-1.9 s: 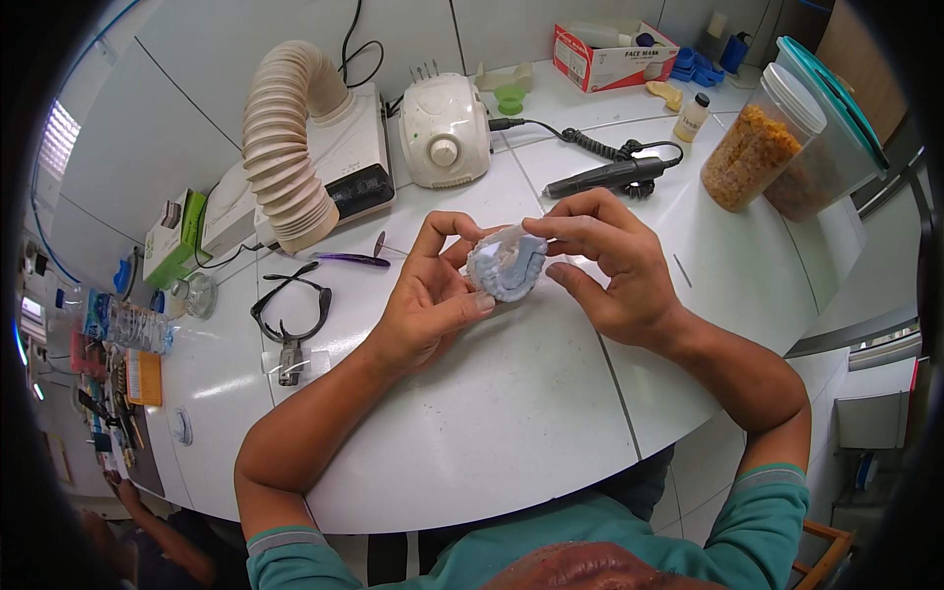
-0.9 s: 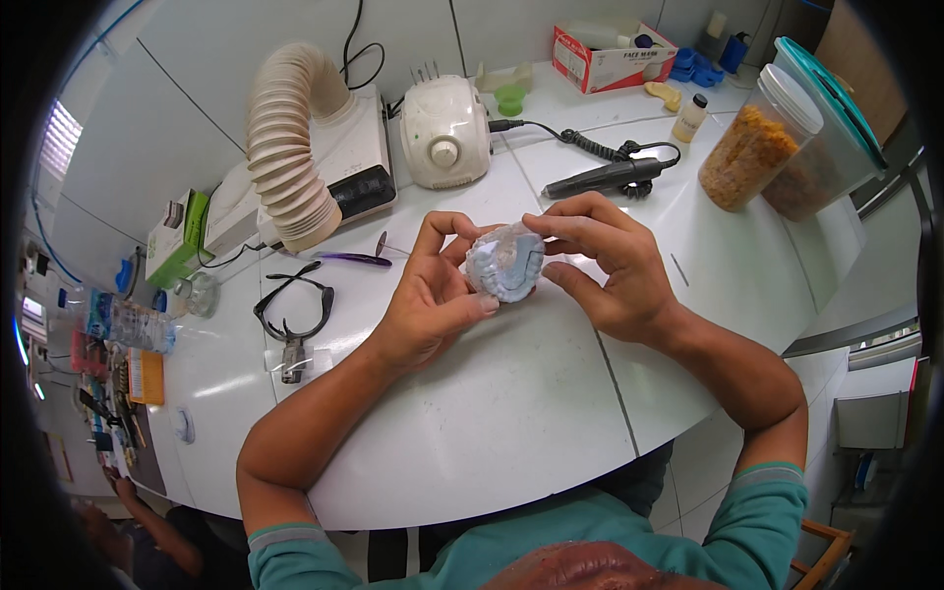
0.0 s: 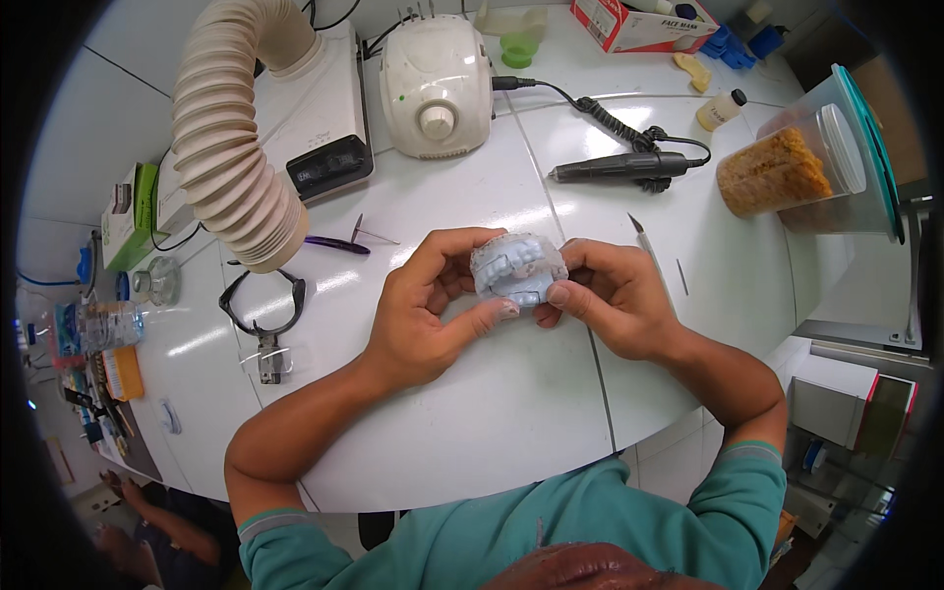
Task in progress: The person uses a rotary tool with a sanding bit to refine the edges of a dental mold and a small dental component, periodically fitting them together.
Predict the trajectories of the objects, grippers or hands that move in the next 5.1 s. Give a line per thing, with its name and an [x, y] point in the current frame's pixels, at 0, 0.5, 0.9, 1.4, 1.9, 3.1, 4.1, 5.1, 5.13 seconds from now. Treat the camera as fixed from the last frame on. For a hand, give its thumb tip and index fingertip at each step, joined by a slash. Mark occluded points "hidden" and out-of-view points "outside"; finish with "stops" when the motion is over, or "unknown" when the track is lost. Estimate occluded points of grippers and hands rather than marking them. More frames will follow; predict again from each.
left hand: [504, 314]/[497, 228] [504, 309]/[508, 221] [505, 308]/[513, 229] [508, 307]/[496, 230] [514, 319]/[492, 267] [501, 300]/[491, 253] [502, 301]/[496, 272] [505, 313]/[493, 201] [503, 311]/[491, 199]
right hand: [550, 290]/[537, 282] [565, 275]/[549, 283] [565, 279]/[551, 285] [546, 300]/[545, 262] [541, 308]/[561, 268] [585, 254]/[579, 218] [565, 283]/[558, 215] [584, 279]/[573, 204] [583, 282]/[571, 206]

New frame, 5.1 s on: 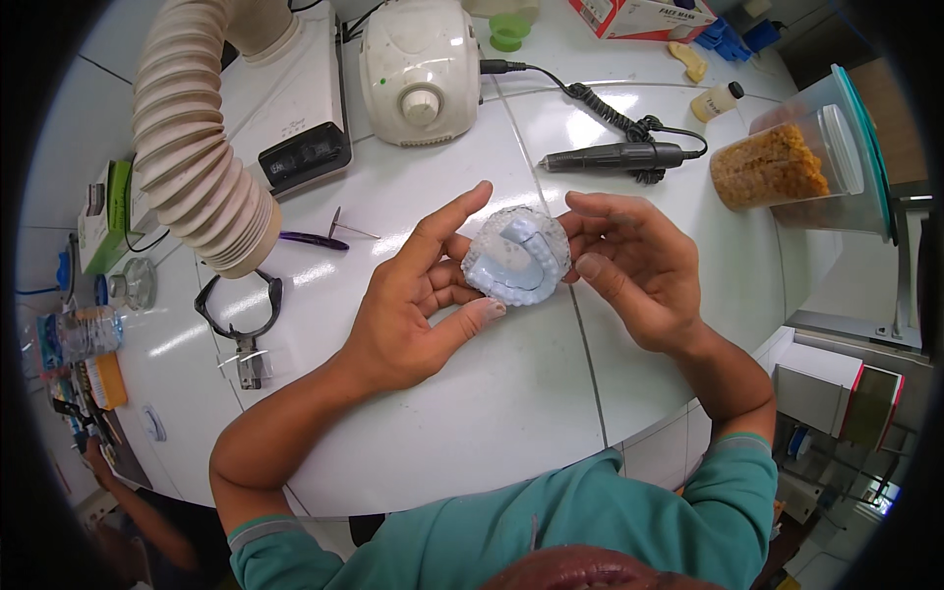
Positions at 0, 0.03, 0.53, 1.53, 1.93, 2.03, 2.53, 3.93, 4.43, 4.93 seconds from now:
left hand: [493, 312]/[479, 193] [491, 309]/[478, 191] [485, 307]/[487, 204] [515, 329]/[484, 197] [503, 326]/[478, 196] [497, 319]/[476, 192] [496, 320]/[486, 202] [491, 319]/[477, 204] stops
right hand: [576, 276]/[566, 197] [576, 279]/[564, 199] [561, 294]/[551, 201] [547, 306]/[535, 272] [552, 284]/[542, 253] [552, 282]/[543, 252] [563, 278]/[543, 243] [569, 262]/[556, 263] [569, 269]/[553, 263] [574, 270]/[562, 270]

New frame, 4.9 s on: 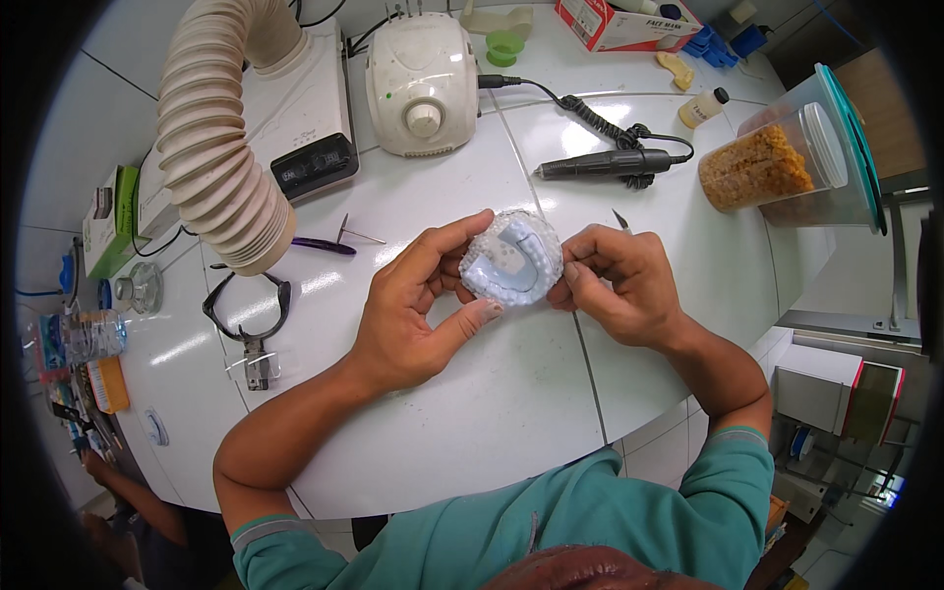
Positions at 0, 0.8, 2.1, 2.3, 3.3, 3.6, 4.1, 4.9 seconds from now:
light blue dental mold with clear plastic cover: [510, 260] [504, 264] [512, 277] [512, 278] [514, 278] [517, 280] [511, 274] [511, 276]
left hand: [491, 314]/[485, 214] [488, 320]/[484, 222] [503, 334]/[499, 226] [502, 335]/[498, 231] [501, 340]/[502, 238] [500, 340]/[504, 245] [493, 331]/[494, 237] [492, 329]/[493, 237]
right hand: [569, 272]/[558, 272] [565, 262]/[548, 240] [555, 280]/[528, 240] [555, 279]/[526, 240] [555, 279]/[537, 231] stops

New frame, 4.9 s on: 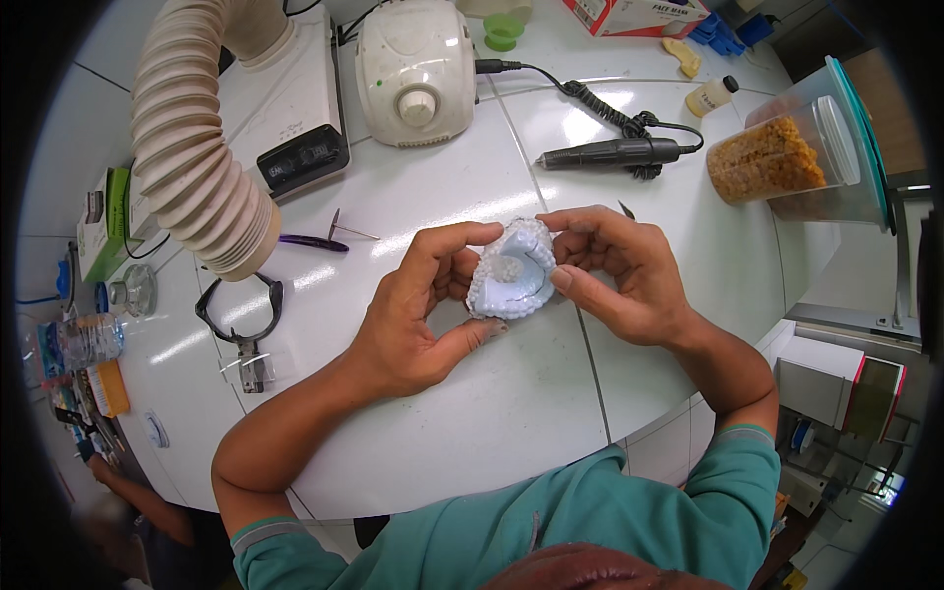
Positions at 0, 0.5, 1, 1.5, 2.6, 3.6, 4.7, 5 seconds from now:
silver scalpel knife: [627, 212] [627, 212] [627, 212] [627, 212] [627, 212] [627, 212] [654, 263] [670, 251]
left hand: [492, 327]/[492, 231] [491, 332]/[504, 241] [499, 332]/[496, 226] [500, 335]/[499, 228] [490, 332]/[501, 236] [491, 329]/[498, 230] [496, 302]/[491, 202] [498, 306]/[490, 211]
right hand: [557, 275]/[541, 224] [558, 273]/[540, 223] [558, 273]/[540, 229] [559, 273]/[539, 230] [558, 276]/[542, 229] [557, 277]/[545, 231] [651, 276]/[659, 254] [674, 262]/[655, 238]

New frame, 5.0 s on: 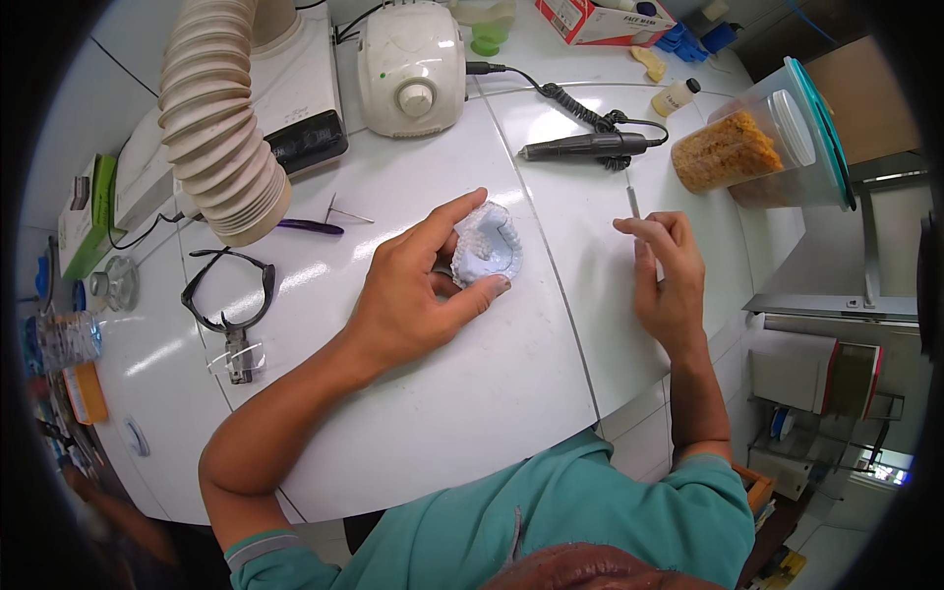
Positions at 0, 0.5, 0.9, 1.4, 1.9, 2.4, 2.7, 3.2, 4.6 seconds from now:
silver scalpel knife: [643, 233] [621, 201] [608, 236] [591, 256] [589, 261] [598, 263] [599, 264] [600, 265] hidden
right hand: [647, 245]/[628, 223] [627, 192]/[591, 173] [577, 236]/[566, 219] [557, 253]/[551, 234] [553, 253]/[550, 237] [564, 257]/[560, 245] [569, 263]/[563, 250] [572, 264]/[563, 251] [424, 36]/[476, 39]

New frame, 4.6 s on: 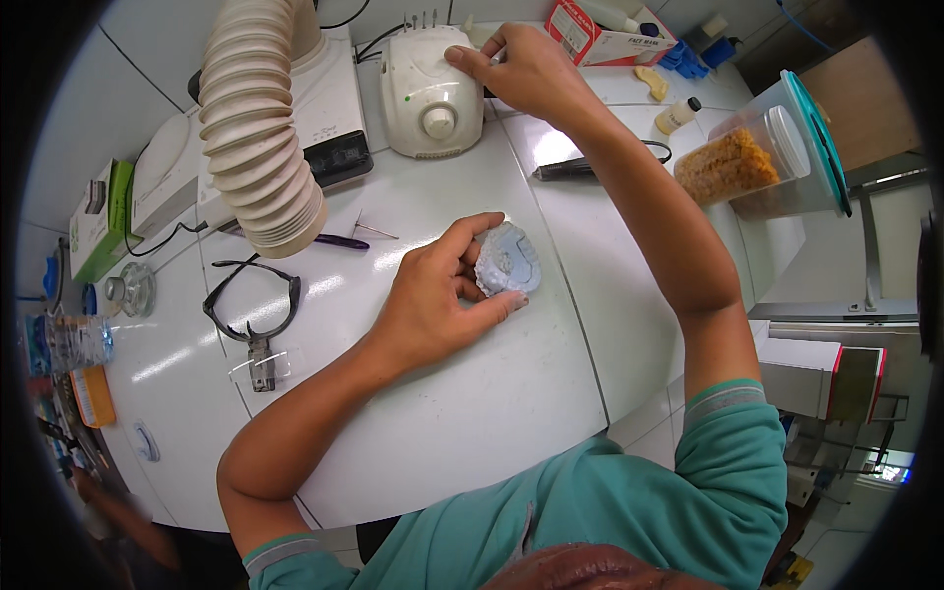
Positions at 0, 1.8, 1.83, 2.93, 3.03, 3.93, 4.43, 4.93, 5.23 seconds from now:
light blue dental mold with clear plastic cover: [507, 261] [506, 264] [506, 264] [507, 264] [507, 264] [501, 263] [529, 266] [500, 248] [577, 391]
silver scalpel knife: hidden [603, 271] [602, 272] [602, 284] [603, 284] [589, 252] [596, 244] [662, 216] outside
left hand: [514, 300]/[500, 224] [516, 310]/[496, 223] [516, 310]/[496, 222] [518, 311]/[496, 224] [516, 311]/[496, 224] [510, 282]/[495, 223] [523, 305]/[513, 224] [494, 262]/[489, 203] [556, 390]/[583, 328]
right hand: [444, 60]/[491, 63] [560, 278]/[564, 257] [560, 279]/[563, 259] [558, 285]/[557, 267] [559, 284]/[558, 268] [542, 282]/[538, 249] [559, 252]/[549, 236] [656, 231]/[594, 204] outside

